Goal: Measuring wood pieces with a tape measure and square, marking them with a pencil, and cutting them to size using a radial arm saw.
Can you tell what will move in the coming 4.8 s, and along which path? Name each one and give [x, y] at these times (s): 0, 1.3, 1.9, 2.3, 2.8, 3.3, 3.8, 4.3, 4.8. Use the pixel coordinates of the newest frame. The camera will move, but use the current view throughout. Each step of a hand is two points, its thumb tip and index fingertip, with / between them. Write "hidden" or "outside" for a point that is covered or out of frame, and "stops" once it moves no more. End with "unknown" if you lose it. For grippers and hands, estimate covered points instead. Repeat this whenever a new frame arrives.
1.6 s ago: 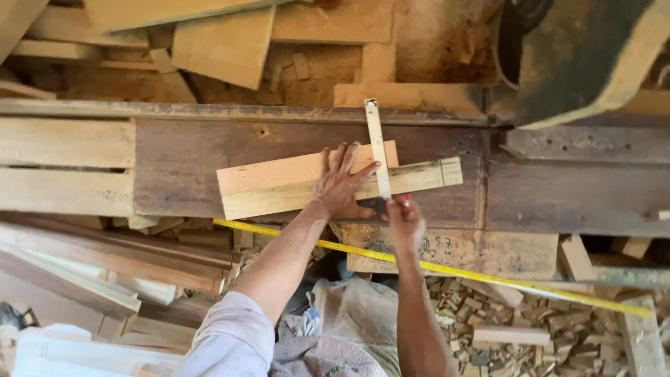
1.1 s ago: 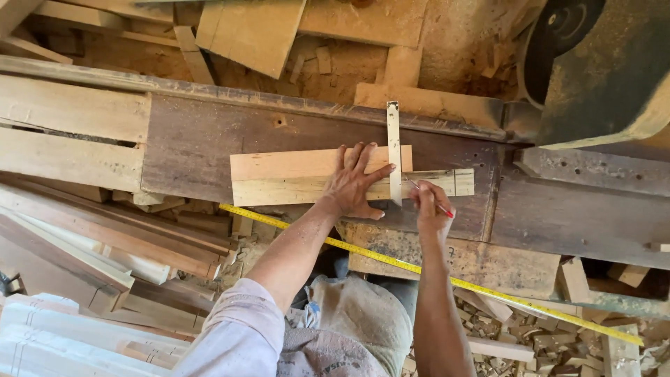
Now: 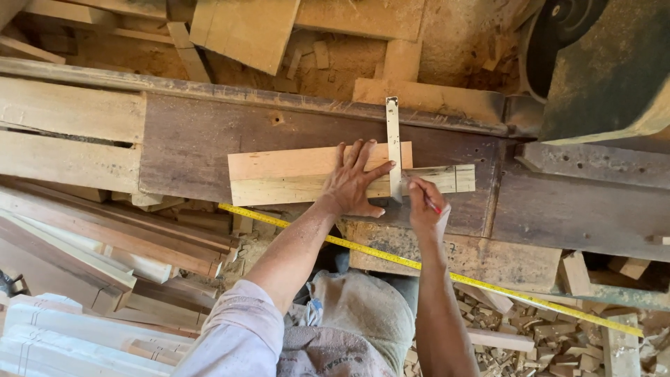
long pale yellow wood plank: [353, 185] [353, 186] [353, 186] [352, 185] [353, 186] [348, 186] [351, 183] [361, 203] [364, 198]
metal try square with black handle: [394, 156] [395, 156] [394, 156] [395, 158] [383, 166] [427, 250] stops
red pencil: [428, 200] [426, 208] [429, 221] [441, 227] [405, 218] [475, 281] [498, 212] [502, 205] [491, 193]
left hand: [379, 216]/[396, 164] [378, 215]/[395, 164] [378, 214]/[395, 164] [377, 214]/[395, 164] [375, 229]/[384, 176] [332, 243]/[325, 209] [282, 207]/[235, 188] [276, 217]/[235, 191] [258, 197]/[242, 190]
right hand: [411, 182]/[409, 180] [410, 189]/[409, 187] [413, 204]/[409, 201] [420, 214]/[414, 225] [388, 215]/[384, 223] [455, 285]/[447, 276] [479, 219]/[483, 220] [479, 211]/[478, 215] [465, 197]/[488, 199]

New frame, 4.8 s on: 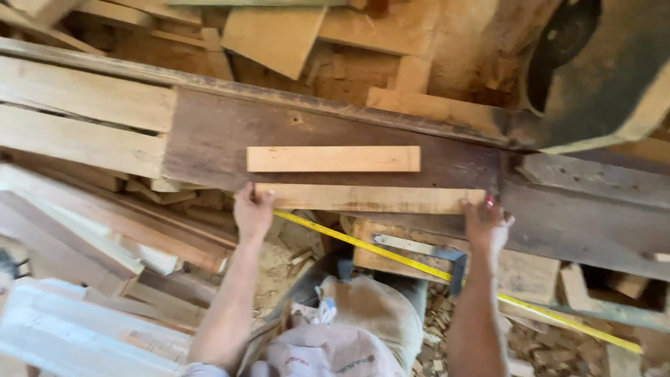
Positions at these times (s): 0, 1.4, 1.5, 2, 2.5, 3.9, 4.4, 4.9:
long pale yellow wood plank: [370, 199] [370, 184] [370, 185] [359, 186] [357, 184] [350, 185] [350, 185] [357, 182]
metal try square with black handle: [424, 248] [424, 248] [424, 248] [424, 248] [425, 251] [461, 176] [402, 180] [397, 161]
red pencil: [490, 200] [484, 190] [484, 190] [483, 197] [459, 263] hidden [422, 224] [415, 207]
left hand: [269, 192]/[254, 185] [260, 179]/[250, 171] [260, 180]/[251, 171] [275, 184]/[248, 168] [339, 205]/[353, 148] [444, 279]/[464, 242] [388, 237]/[390, 193] [383, 217]/[398, 158]
right hand: [465, 202]/[487, 205] [464, 187]/[473, 203] [463, 186]/[472, 203] [469, 196]/[473, 208] [443, 264]/[461, 261] [465, 228]/[465, 227] [403, 223]/[406, 222] [397, 204]/[398, 204]

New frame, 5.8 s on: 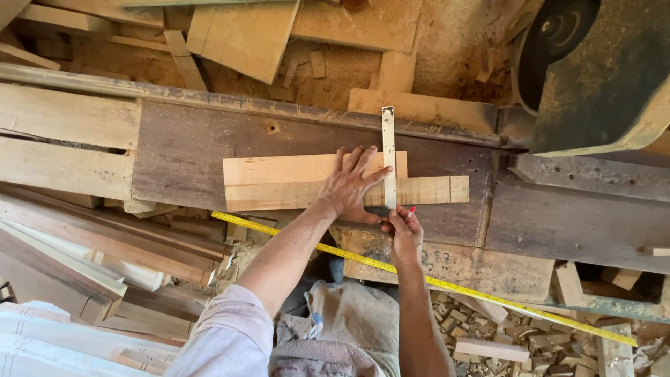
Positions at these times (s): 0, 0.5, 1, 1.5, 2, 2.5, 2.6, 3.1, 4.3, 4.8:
metal try square with black handle: [389, 164] [390, 164] [389, 164] [389, 165] [390, 167] [390, 165] [390, 165] [392, 167] [387, 250] [387, 250]
red pencil: [410, 212] [420, 213] [427, 208] [421, 208] [423, 212] [425, 216] [425, 217] [405, 217] hidden hidden
left hand: [376, 223]/[391, 169] [377, 225]/[392, 170] [376, 226]/[392, 170] [376, 226]/[391, 170] [376, 226]/[391, 171] [377, 228]/[390, 173] [377, 227]/[390, 173] [379, 227]/[394, 171] [347, 183]/[322, 149] [332, 180]/[318, 151]
right hand: [391, 212]/[393, 210] [407, 209]/[407, 213] [416, 193]/[411, 190] [408, 193]/[405, 187] [406, 194]/[402, 192] [407, 204]/[403, 202] [406, 205]/[403, 204] [388, 212]/[386, 223] [590, 350]/[602, 320] unknown

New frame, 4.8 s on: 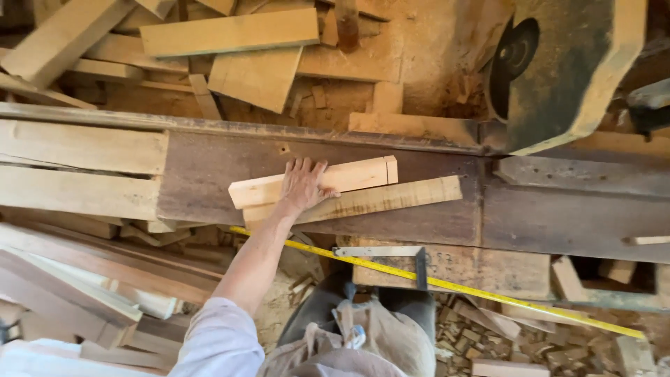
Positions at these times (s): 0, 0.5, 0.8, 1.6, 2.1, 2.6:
long pale yellow wood plank: [353, 203] [353, 203] [349, 205] [349, 216] [352, 238] [352, 235]
short pinkish wood plank: [314, 181] [179, 179] [157, 183] stops
left hand: [334, 192]/[321, 168] [221, 192]/[200, 178] [311, 226]/[295, 196] [316, 225]/[321, 216] [310, 254]/[333, 239] [329, 255]/[327, 224]

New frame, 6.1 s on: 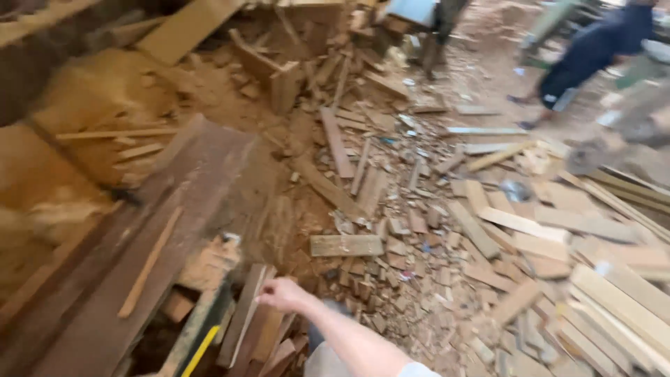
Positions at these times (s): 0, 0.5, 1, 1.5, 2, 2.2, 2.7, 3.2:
black metal bar clamp: [84, 168] [84, 168] [65, 188] [84, 199] [90, 199] [64, 184] [76, 168] [69, 224]
dark pointed stop board with holes: [99, 262] [99, 262] [99, 262] [99, 262] [99, 262] [99, 262] [99, 262] [76, 302]
right hand: [256, 298]/[263, 299] [155, 207]/[164, 204] [92, 210]/[100, 221] [98, 187]/[101, 186] unknown

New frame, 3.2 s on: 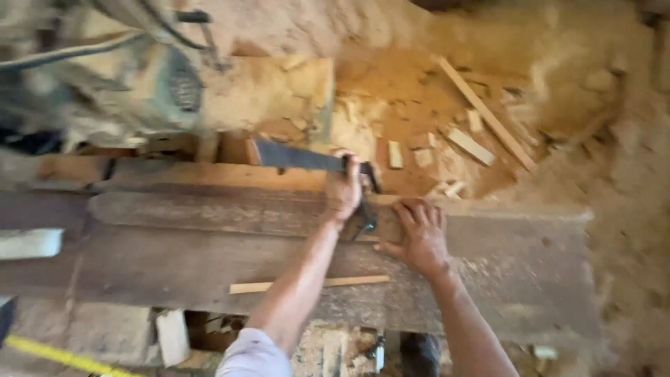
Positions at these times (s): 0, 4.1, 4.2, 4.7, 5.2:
long pale yellow wood plank: [26, 244] outside outside [16, 202] [27, 202]
dark pointed stop board with holes: [251, 214] [104, 211] stops
left hand: [356, 157]/[355, 156] outside outside [18, 218]/[23, 184] [28, 216]/[24, 186]
right hand: [384, 249]/[393, 205] outside outside [59, 376]/outside [104, 211]/[124, 212]

